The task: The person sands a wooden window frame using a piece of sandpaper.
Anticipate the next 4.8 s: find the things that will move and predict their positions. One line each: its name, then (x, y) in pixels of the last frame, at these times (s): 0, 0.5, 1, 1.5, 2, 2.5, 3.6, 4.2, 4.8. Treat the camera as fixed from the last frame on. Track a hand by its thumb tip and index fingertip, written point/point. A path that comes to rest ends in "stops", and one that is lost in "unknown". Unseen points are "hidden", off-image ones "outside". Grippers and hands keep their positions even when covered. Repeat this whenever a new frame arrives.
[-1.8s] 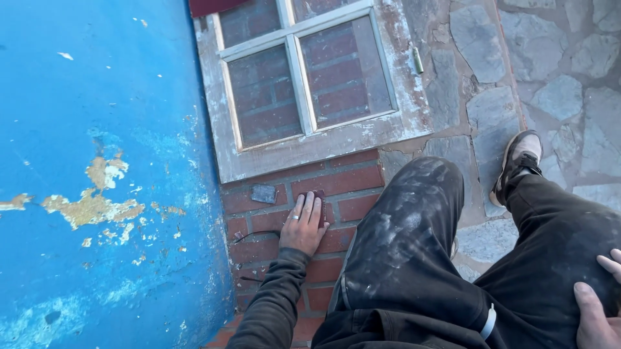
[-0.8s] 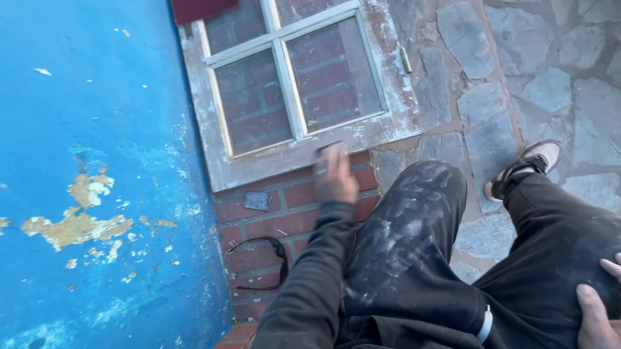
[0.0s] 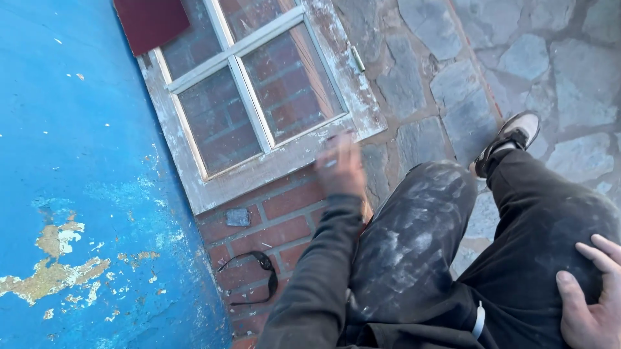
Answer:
small folded maroon sandpaper: (340, 145) (370, 139) (333, 137) (272, 156) (313, 134) (335, 139) (358, 124) (301, 142) (360, 112)
left hand: (345, 164)/(344, 141) (372, 153)/(368, 126) (349, 157)/(345, 133) (307, 155)/(299, 139) (321, 151)/(313, 138) (326, 155)/(320, 134) (356, 137)/(350, 117) (327, 141)/(316, 124) (361, 131)/(360, 106)

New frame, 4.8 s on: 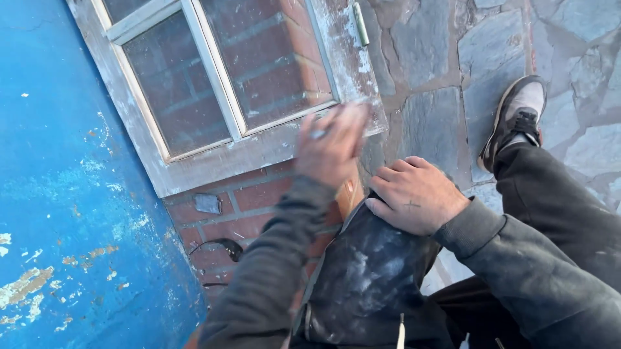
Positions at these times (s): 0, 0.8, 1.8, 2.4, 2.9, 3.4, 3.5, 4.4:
small folded maroon sandpaper: (352, 120) (336, 123) (324, 136) (337, 133) (268, 174) (281, 163) (335, 149) (329, 145)
left hand: (352, 144)/(351, 113) (343, 144)/(351, 110) (324, 153)/(332, 127) (324, 148)/(346, 132) (270, 180)/(293, 165) (279, 172)/(301, 160) (310, 163)/(336, 149) (325, 149)/(353, 135)
right hand: (373, 206)/(385, 193) (445, 150)/(456, 153) (458, 123)/(466, 98) (449, 129)/(457, 103) (438, 133)/(445, 107) (434, 131)/(441, 107) (432, 133)/(439, 109) (435, 122)/(445, 103)

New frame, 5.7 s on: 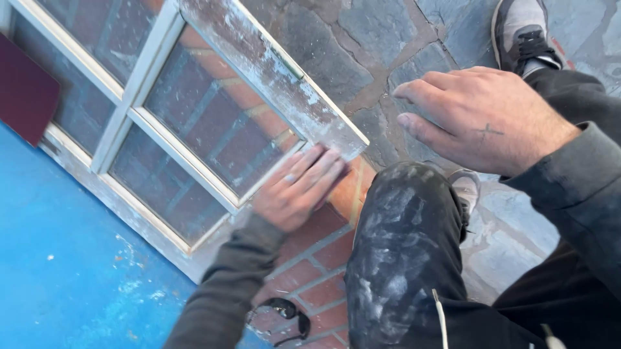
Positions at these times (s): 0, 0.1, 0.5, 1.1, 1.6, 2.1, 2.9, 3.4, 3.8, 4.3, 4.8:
small folded maroon sandpaper: (326, 170) (362, 128) (319, 169) (321, 159) (317, 166) (351, 138) (347, 134) (307, 172) (294, 191) (364, 121) (322, 167)
left hand: (325, 177)/(342, 152) (334, 168)/(354, 138) (330, 174)/(351, 148) (330, 170)/(346, 146) (327, 168)/(343, 141) (338, 167)/(356, 138) (328, 167)/(344, 142) (316, 181)/(328, 154) (308, 193)/(324, 165) (344, 157)/(359, 126) (324, 188)/(340, 163)
right hand: (408, 117)/(409, 85) (410, 118)/(410, 85) (406, 114)/(408, 80) (413, 115)/(412, 75) (404, 110)/(403, 62) (403, 114)/(404, 61) (405, 109)/(406, 55) (407, 104)/(405, 53) (410, 102)/(410, 51) (422, 98)/(418, 52) (450, 130)/(445, 81)

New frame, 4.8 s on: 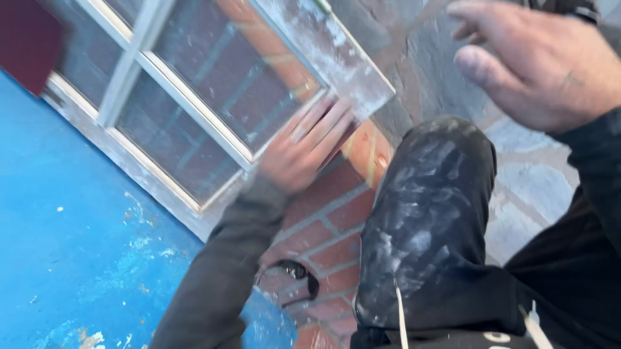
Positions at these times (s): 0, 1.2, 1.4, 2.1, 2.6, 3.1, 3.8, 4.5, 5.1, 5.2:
small folded maroon sandpaper: (333, 121) (238, 215) (244, 208) (374, 102) (313, 133) (375, 109) (331, 117) (365, 115) (341, 111) (379, 115)
left hand: (335, 144)/(351, 116) (249, 224)/(231, 204) (259, 213)/(240, 196) (379, 134)/(364, 98) (351, 146)/(335, 110) (368, 138)/(368, 95) (362, 128)/(348, 96) (378, 128)/(366, 96) (371, 124)/(365, 91) (376, 126)/(370, 92)
right hand: (468, 63)/(463, 14) (354, 142)/(371, 80) (417, 123)/(445, 51) (448, 61)/(457, 3) (448, 42)/outside (448, 37)/outside (455, 35)/outside stops

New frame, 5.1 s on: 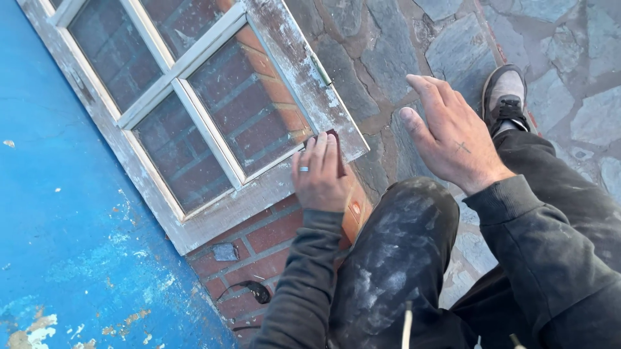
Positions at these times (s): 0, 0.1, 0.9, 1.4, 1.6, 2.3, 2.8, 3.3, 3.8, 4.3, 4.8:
small folded maroon sandpaper: (326, 149) (355, 158) (348, 168) (338, 166) (349, 174) (322, 161) (319, 169) (319, 169) (293, 180) (297, 181) (327, 167)
left hand: (349, 164)/(347, 138) (353, 166)/(350, 140) (351, 178)/(354, 154) (345, 178)/(346, 155) (345, 175)/(345, 152) (335, 181)/(338, 155) (316, 184)/(323, 157) (320, 183)/(325, 160) (304, 195)/(308, 173) (301, 198)/(308, 174) (326, 181)/(334, 159)
right hand: (407, 112)/(413, 75) (407, 112)/(413, 76) (408, 113)/(414, 77) (406, 113)/(411, 78) (410, 113)/(414, 78) (410, 113)/(414, 79) (402, 117)/(405, 85) (398, 118)/(401, 87) (394, 120)/(398, 89) stops

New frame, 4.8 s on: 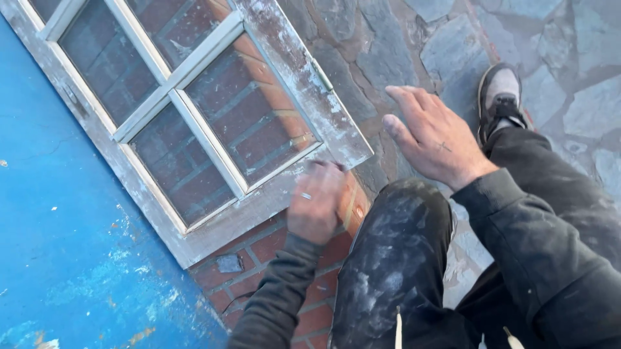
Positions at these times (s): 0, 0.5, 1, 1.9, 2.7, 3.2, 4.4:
small folded maroon sandpaper: (327, 174) (339, 153) (301, 118) (324, 134) (344, 141) (353, 135) (356, 138)
left hand: (327, 189)/(333, 166) (329, 164)/(341, 148) (295, 136)/(309, 125) (307, 130)/(322, 120) (327, 137)/(340, 123) (338, 139)/(357, 123) (341, 140)/(358, 123)
right hand: (391, 123)/(394, 90) (391, 118)/(397, 83) (390, 113)/(399, 78) (390, 112)/(401, 74) stops

